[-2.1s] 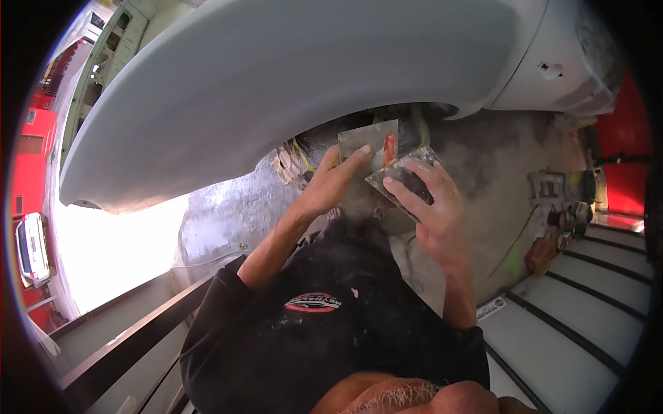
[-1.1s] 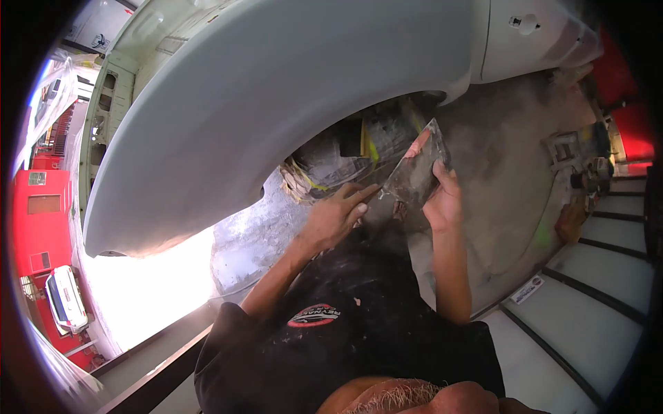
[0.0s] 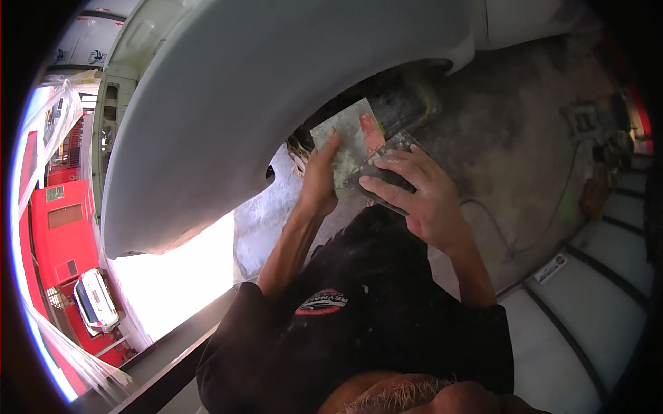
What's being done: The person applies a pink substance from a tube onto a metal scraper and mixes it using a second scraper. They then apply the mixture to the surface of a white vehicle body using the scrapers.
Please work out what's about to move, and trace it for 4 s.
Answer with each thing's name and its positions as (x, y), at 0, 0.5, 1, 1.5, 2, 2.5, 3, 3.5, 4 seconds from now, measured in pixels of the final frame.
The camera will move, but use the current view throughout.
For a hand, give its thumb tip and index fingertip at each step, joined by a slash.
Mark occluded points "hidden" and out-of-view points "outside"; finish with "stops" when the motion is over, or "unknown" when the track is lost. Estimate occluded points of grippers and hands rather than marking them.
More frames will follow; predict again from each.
light metal scraper with pink putty: (349, 140) (338, 147) (355, 165) (348, 158) (333, 154) (372, 157) (331, 152) (343, 151) (346, 155)
dark metal scraper: (392, 172) (411, 158) (371, 163) (382, 158) (416, 149) (417, 138) (414, 152) (404, 151) (388, 161)
left hand: (335, 133)/(355, 130) (354, 160)/(347, 123) (332, 146)/(357, 143) (333, 142)/(349, 141) (302, 141)/(331, 132) (363, 172)/(365, 148) (313, 129)/(336, 124) (337, 126)/(351, 125) (325, 135)/(350, 131)
right hand: (403, 195)/(369, 181) (422, 163)/(418, 144) (382, 174)/(358, 154) (401, 175)/(369, 158) (426, 158)/(412, 139) (436, 134)/(424, 120) (437, 174)/(407, 153) (417, 182)/(380, 165) (402, 186)/(370, 167)

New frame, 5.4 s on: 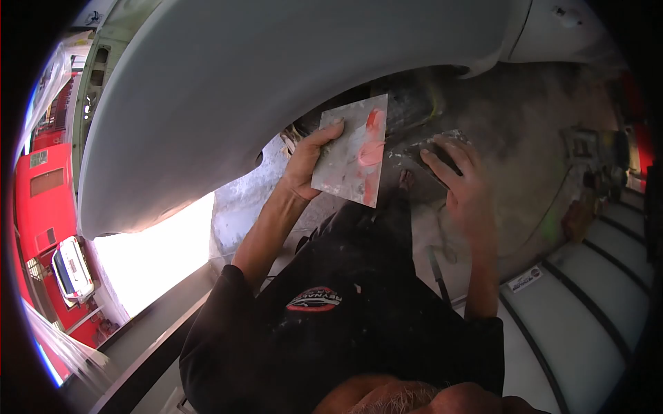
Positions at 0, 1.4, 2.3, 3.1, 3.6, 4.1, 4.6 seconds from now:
light metal scraper with pink putty: (351, 150) (351, 192) (352, 192) (350, 193) (364, 190) (448, 180) (437, 133)
dark metal scraper: (433, 155) (397, 37) (406, 39) (386, 40) (438, 96) (451, 154) (472, 141)
left hand: (339, 125)/(359, 122) (346, 180)/(354, 178) (349, 179)/(355, 180) (349, 182)/(353, 181) (360, 171)/(366, 172) (438, 185)/(464, 158) (426, 115)/(442, 116)
right hand: (448, 178)/(427, 154) (393, 57)/(371, 34) (403, 66)/(388, 35) (379, 68)/(360, 34) (435, 113)/(438, 86) (464, 163)/(456, 152) (481, 153)/(467, 133)

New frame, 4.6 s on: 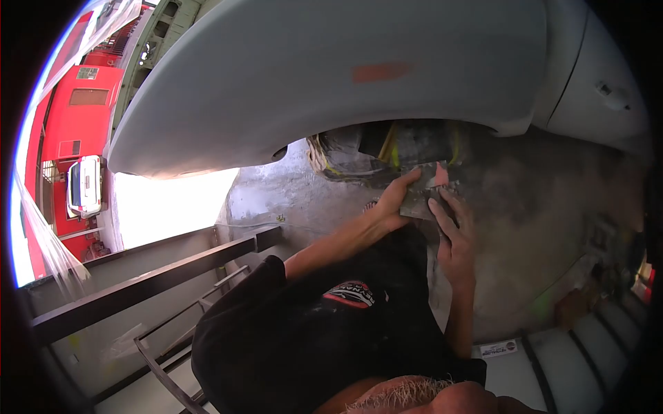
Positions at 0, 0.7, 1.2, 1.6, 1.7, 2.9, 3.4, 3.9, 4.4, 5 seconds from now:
light metal scraper with pink putty: (423, 188) (477, 228) (530, 226) (530, 167) (540, 157) (563, 131) (551, 135) (550, 147) (548, 154) (547, 148)
dark metal scraper: (443, 208) (491, 217) (527, 201) (564, 198) (572, 190) hidden hidden hidden hidden hidden
left hand: (418, 170)/(434, 174) (476, 207)/(485, 212) (519, 230)/(548, 212) (531, 148)/(537, 158) (541, 130)/(553, 144) (566, 106)/(571, 118) (559, 116)/(564, 131) (557, 126)/(560, 140) (556, 127)/(543, 149) (556, 119)/(540, 141)
right hand: (450, 221)/(440, 200) (495, 224)/(496, 218) (540, 218)/(533, 203) (561, 212)/(565, 187) (566, 210)/(567, 176) unknown

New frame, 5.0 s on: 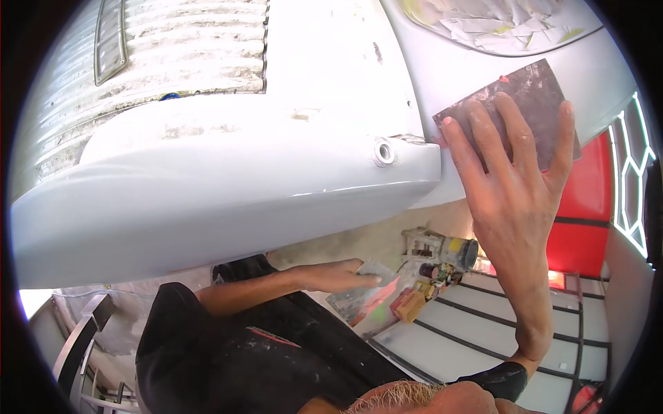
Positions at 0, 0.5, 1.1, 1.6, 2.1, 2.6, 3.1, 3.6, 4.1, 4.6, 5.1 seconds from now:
light metal scraper with pink putty: (365, 292) (359, 293) (356, 295) (358, 293) (358, 292) (352, 298) (353, 292) (369, 292) (463, 307) (407, 268) (392, 291)
dark metal scraper: (508, 120) (497, 106) (558, 184) (549, 144) (537, 116) (578, 200) (573, 207) (571, 231) (447, 253) (445, 301) (432, 300)
left hand: (379, 280)/(358, 270) (375, 280)/(356, 272) (371, 282)/(351, 278) (374, 282)/(354, 279) (376, 281)/(353, 276) (364, 280)/(356, 278) (366, 281)/(368, 280) (381, 276)/(376, 271) (450, 310)/(484, 300) (409, 257)/(416, 252) (395, 273)/(403, 270)
right hand: (479, 155)/(459, 125) (469, 141)/(456, 110) (532, 205)/(522, 164) (523, 169)/(506, 124) (506, 144)/(495, 105) (562, 227)/(551, 174) (552, 228)/(551, 187) (559, 244)/(566, 218) (458, 267)/(451, 244) (443, 312)/(447, 312) (428, 311)/(426, 305)

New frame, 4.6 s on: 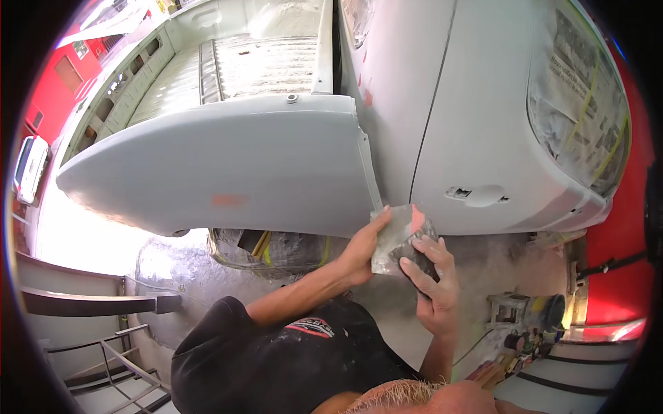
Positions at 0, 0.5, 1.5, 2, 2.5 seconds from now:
light metal scraper with pink putty: (395, 236) (386, 268) (391, 255) (398, 232) (401, 227)
dark metal scraper: (416, 252) (432, 283) (397, 276) (458, 259) (456, 252)
left hand: (389, 217)/(408, 223) (385, 243)/(401, 248) (396, 238)/(407, 247) (401, 204)/(419, 216) (412, 199)/(430, 211)
right hand: (426, 278)/(413, 259) (432, 302)/(418, 282) (401, 292)/(388, 268) (447, 284)/(446, 251) (428, 295)/(420, 253)

